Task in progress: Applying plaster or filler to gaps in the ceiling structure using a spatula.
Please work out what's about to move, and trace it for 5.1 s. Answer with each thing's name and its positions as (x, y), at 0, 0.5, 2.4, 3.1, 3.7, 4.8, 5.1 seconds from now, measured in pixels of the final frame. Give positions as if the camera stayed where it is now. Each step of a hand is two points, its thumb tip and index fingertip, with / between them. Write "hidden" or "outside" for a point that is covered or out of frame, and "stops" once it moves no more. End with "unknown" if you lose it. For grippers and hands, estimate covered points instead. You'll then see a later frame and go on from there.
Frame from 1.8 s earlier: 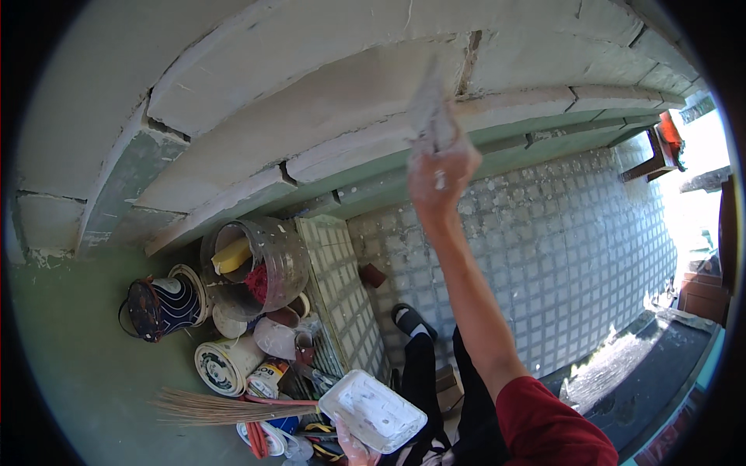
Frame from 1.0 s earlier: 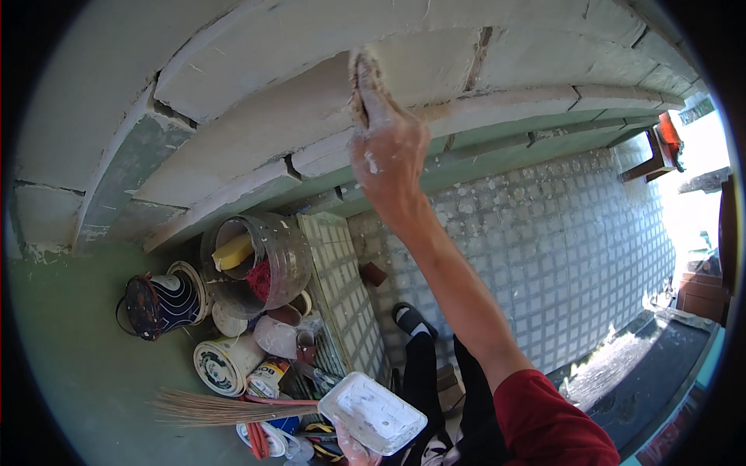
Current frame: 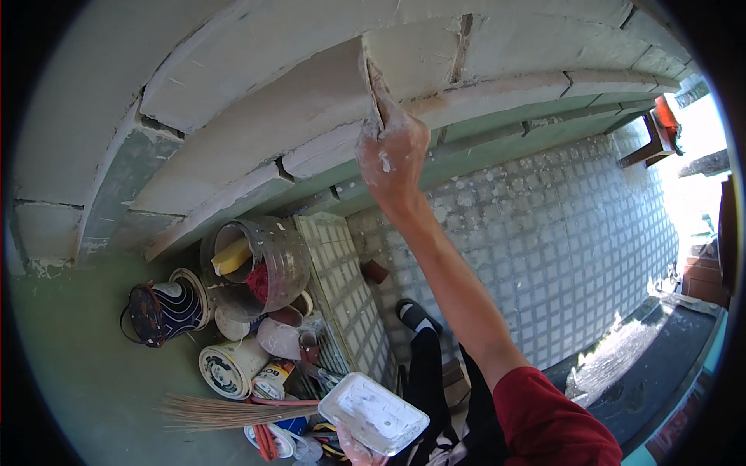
plaster-covered spatula: (372, 79) (314, 102) (232, 136) (300, 171) (226, 218) (400, 116) (280, 120)
white rectangular plaster tub: (374, 414) (370, 415) (362, 425) (357, 430) (346, 431) (354, 426) (351, 426)
left hand: (334, 417)/(351, 404) (331, 421)/(349, 408) (319, 435)/(342, 422) (316, 442)/(334, 427) (311, 447)/(324, 425) (314, 435)/(331, 420) (309, 434)/(327, 418)
right hand: (373, 114)/(384, 91) (320, 136)/(322, 112) (226, 162)/(226, 123) (272, 191)/(281, 158) (245, 233)/(227, 211) (388, 123)/(397, 102) (292, 139)/(277, 103)

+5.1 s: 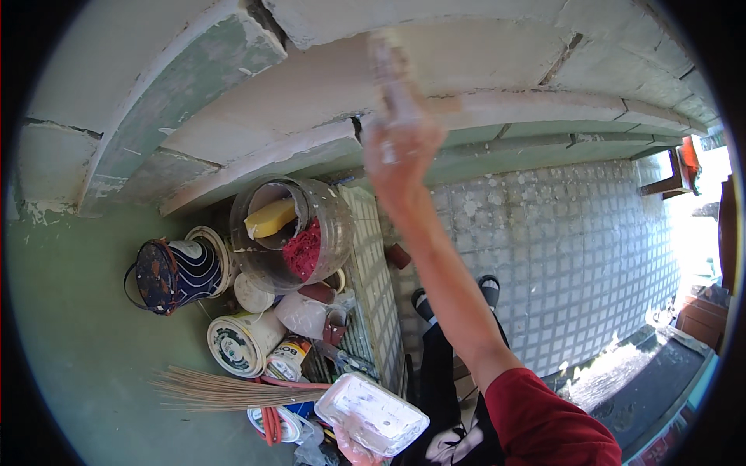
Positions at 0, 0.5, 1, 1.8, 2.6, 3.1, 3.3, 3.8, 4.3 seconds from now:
plaster-covered spatula: (390, 72) (452, 66) (520, 84) (375, 84) (271, 128) (250, 120) (337, 108) (291, 126) (230, 142)
left hand: (328, 422)/(345, 405) (332, 418)/(346, 403) (335, 417)/(348, 401) (333, 418)/(344, 399) (331, 428)/(350, 413) stops
right hand: (395, 95)/(395, 53) (443, 78)/(451, 48) (503, 100)/(512, 110) (399, 110)/(398, 62) (300, 150)/(280, 113) (277, 156)/(259, 109) (322, 144)/(318, 94) (298, 152)/(283, 99) (252, 175)/(228, 123)

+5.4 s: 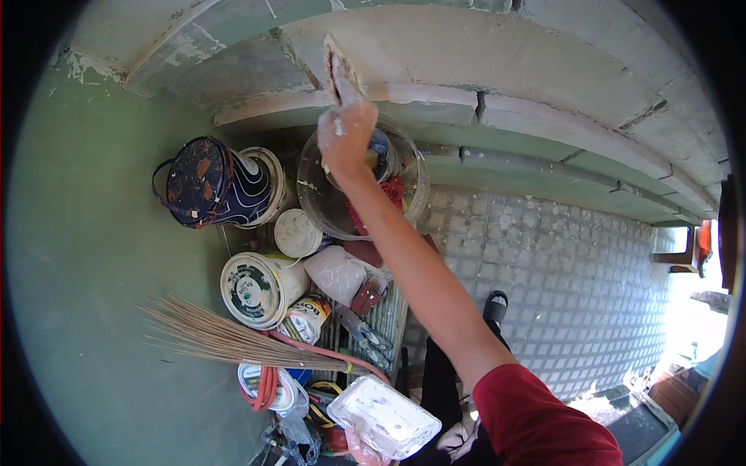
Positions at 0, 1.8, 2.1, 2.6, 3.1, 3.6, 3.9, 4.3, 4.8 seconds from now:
plaster-covered spatula: (340, 72) (488, 65) (583, 134) (498, 110) (659, 284) hidden (703, 341) hidden hidden
white rectangular plaster tub: (384, 417) (396, 403) (406, 399) (420, 395) (542, 367) (650, 361) (669, 356) (678, 353) (659, 339)
left hand: (337, 423)/(354, 411) (348, 405)/(372, 395) (366, 400)/(377, 387) (382, 402)/(390, 377) (494, 394)/(506, 347) (644, 377)/(637, 326) (662, 372)/(656, 322) (661, 380)/(670, 322) (639, 370)/(642, 318)
right hand: (345, 108)/(359, 57) (479, 100)/(485, 64) (564, 140)/(569, 114) (513, 136)/(510, 108) (666, 311)/(664, 270) unknown

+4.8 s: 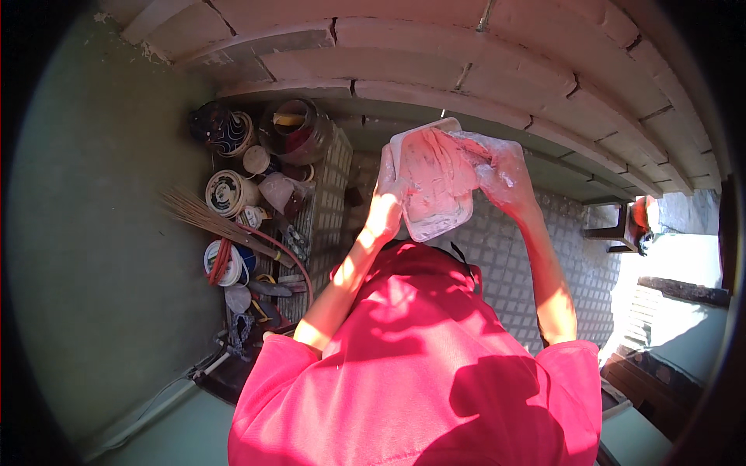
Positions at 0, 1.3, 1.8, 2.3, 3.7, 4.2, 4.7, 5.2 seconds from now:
plaster-covered spatula: (457, 154) (441, 193) (460, 187) (451, 179) (444, 179) (450, 176) (488, 148) (439, 152)
white rectangular plaster tub: (431, 179) (433, 213) (413, 189) (415, 184) (419, 176) (418, 169) (416, 160) (373, 184)
left hand: (408, 192)/(406, 164) (409, 181)/(417, 171) (381, 160)/(395, 151) (377, 160)/(393, 143) (382, 145)/(404, 149) (383, 145)/(405, 133) (372, 143)/(392, 133) (336, 175)/(352, 168)
right hand: (468, 164)/(457, 138) (460, 201)/(450, 185) (467, 188)/(466, 179) (467, 189)/(455, 167) (451, 185)/(447, 181) (453, 182)/(449, 177) (495, 157)/(491, 148) (447, 167)/(446, 151)

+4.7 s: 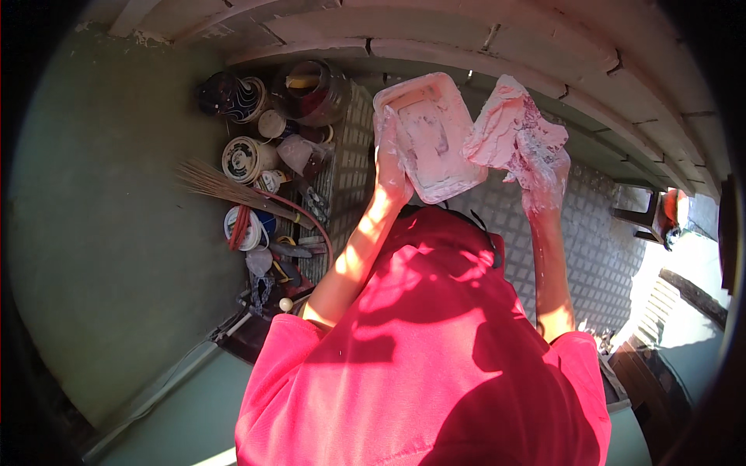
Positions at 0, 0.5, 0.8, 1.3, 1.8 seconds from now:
plaster-covered spatula: (511, 130) (459, 125) (436, 107) (415, 77) (414, 64)
white rectangular plaster tub: (430, 137) (388, 156) (362, 168) (331, 185) (328, 188)
left hand: (379, 120)/(404, 106) (348, 148)/(367, 138) (328, 161)/(343, 154) (299, 178)/(313, 173) (295, 180)/(310, 176)
right hand: (518, 142)/(515, 129) (467, 142)/(467, 124) (435, 114)/(444, 105) (409, 79)/(419, 75) (410, 60)/(416, 57)

